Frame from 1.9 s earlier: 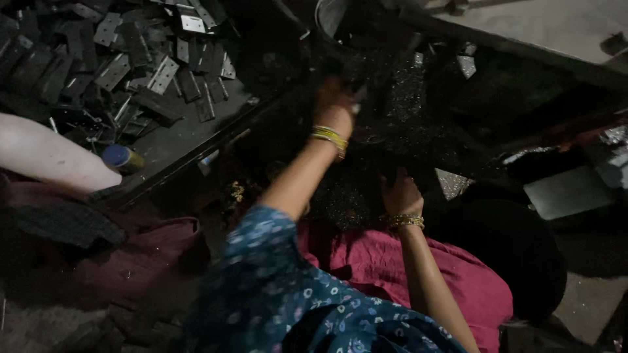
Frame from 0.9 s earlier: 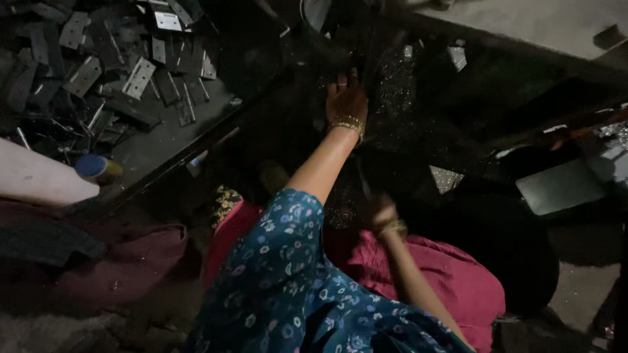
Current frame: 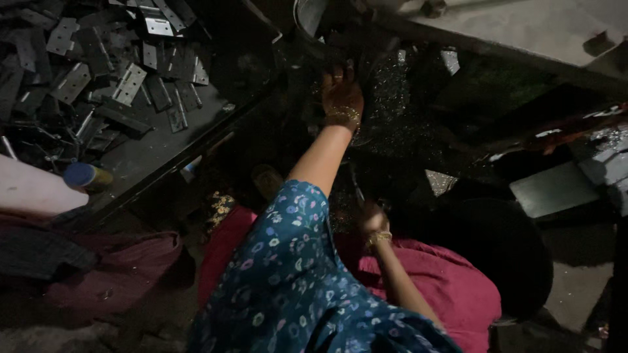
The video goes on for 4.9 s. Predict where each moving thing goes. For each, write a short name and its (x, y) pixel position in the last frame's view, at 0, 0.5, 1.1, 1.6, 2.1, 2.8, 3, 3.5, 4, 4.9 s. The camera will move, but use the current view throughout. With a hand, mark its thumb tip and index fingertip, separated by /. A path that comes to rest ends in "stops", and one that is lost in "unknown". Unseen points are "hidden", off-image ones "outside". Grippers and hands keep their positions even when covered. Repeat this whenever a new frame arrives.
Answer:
dark metal hinge: hidden (335, 107) (343, 121) (352, 97) (337, 92) (342, 99) (343, 98) (344, 100) hidden hidden
left hand: (354, 91)/(352, 79) (349, 118)/(346, 99) (340, 123)/(346, 111) (362, 111)/(351, 104) (358, 115)/(353, 106) (355, 117)/(351, 101) (359, 118)/(352, 101) (361, 115)/(350, 95) (360, 111)/(352, 79) (349, 104)/(347, 83)
right hand: (354, 198)/(363, 191) (366, 162)/(394, 155) (367, 164)/(390, 162) (367, 174)/(388, 168) (362, 178)/(382, 167) (355, 180)/(379, 175) (356, 180)/(377, 178) (355, 180)/(376, 179) (356, 192)/(366, 187) (356, 195)/(363, 197)

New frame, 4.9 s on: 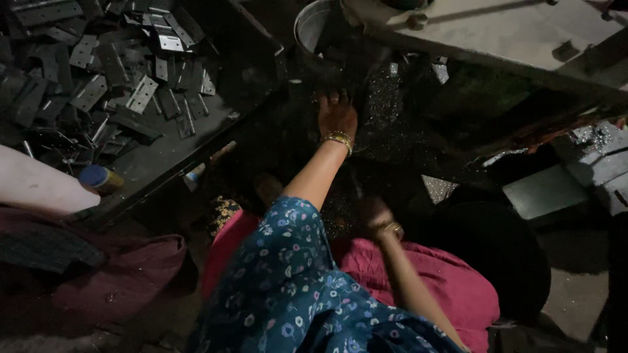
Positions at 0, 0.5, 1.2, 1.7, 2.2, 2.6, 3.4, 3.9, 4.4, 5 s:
steel hinge with holes: (205, 80) (205, 80) (205, 80) (186, 74) (207, 86) (352, 115) (338, 104) hidden hidden hidden
thin metal machine lever: (357, 186) (357, 195) (360, 192) (372, 173) (370, 185) (366, 187) hidden hidden (358, 196) (355, 196)
left hand: (347, 114)/(345, 94) (352, 99)/(352, 82) (333, 94)/(328, 78) (194, 73)/(179, 65) (223, 85)/(210, 75) (349, 130)/(355, 108) (351, 121)/(347, 97) (352, 116)/(346, 103) (344, 110)/(352, 88) (351, 106)/(356, 83)
right hand: (355, 202)/(362, 204) (357, 204)/(362, 203) (362, 208)/(367, 195) (378, 166)/(398, 161) (369, 191)/(386, 188) (371, 198)/(372, 190) (370, 202)/(373, 195) (370, 203)/(375, 193) (364, 207)/(370, 200) (359, 210)/(364, 202)

